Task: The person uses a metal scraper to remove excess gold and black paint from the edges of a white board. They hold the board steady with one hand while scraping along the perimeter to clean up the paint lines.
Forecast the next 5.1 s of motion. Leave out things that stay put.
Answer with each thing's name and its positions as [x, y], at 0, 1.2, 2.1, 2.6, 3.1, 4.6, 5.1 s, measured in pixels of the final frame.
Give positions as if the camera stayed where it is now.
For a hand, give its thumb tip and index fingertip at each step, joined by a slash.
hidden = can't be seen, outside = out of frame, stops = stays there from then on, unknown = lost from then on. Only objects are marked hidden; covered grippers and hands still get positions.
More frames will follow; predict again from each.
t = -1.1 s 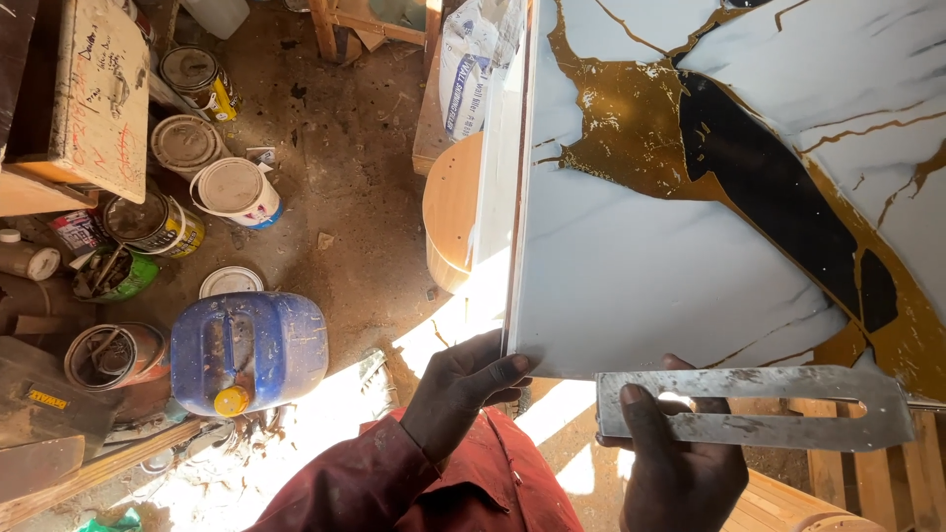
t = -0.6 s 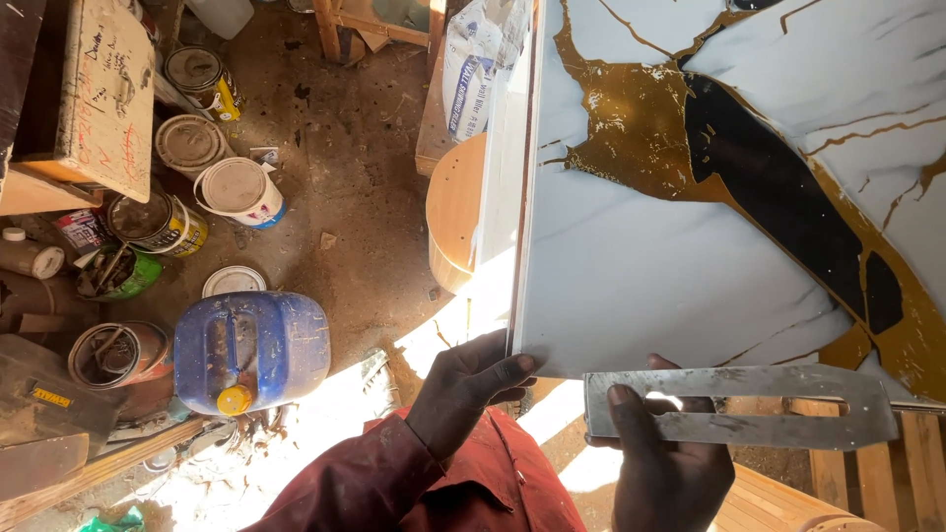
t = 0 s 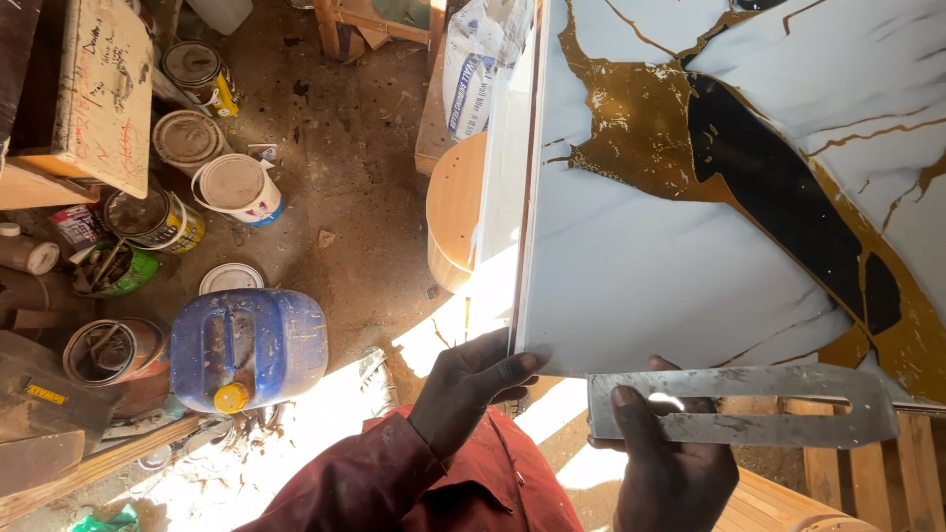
slotted metal scraper blade: [742, 406] [747, 415] [726, 404] [730, 403] [723, 411] [792, 441] [908, 471]
left hand: [538, 357]/[553, 342] [536, 357]/[550, 349] [533, 354]/[548, 345] [534, 354]/[548, 348] [532, 357]/[545, 349] [635, 483]/[650, 414] [715, 441]/[703, 371]
right hand: [627, 392]/[656, 364] [626, 392]/[643, 372] [612, 384]/[633, 362] [611, 382]/[632, 360] [603, 388]/[626, 370] [720, 411]/[744, 388] unknown

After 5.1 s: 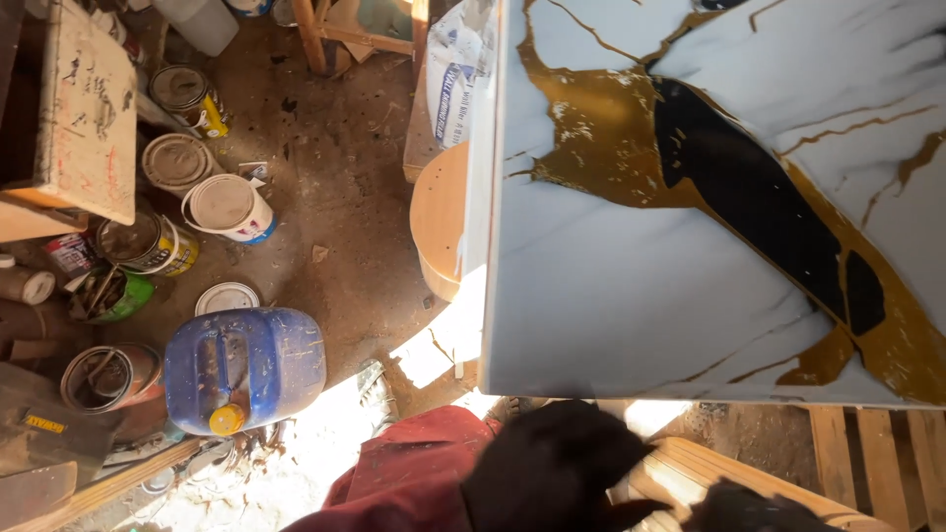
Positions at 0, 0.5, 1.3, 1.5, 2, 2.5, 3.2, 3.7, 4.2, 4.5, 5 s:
slotted metal scraper blade: [869, 493] outside outside outside outside outside outside outside outside [899, 426] [759, 410]
left hand: [657, 473]/[648, 397] outside/[765, 457] [731, 510]/[804, 438] [764, 521]/[738, 432] [692, 495]/[687, 436] [683, 494]/[685, 442] [701, 500]/[685, 446] [689, 495]/[686, 447] [701, 503]/[686, 451] [707, 518]/[682, 457] [562, 469]/[560, 374]

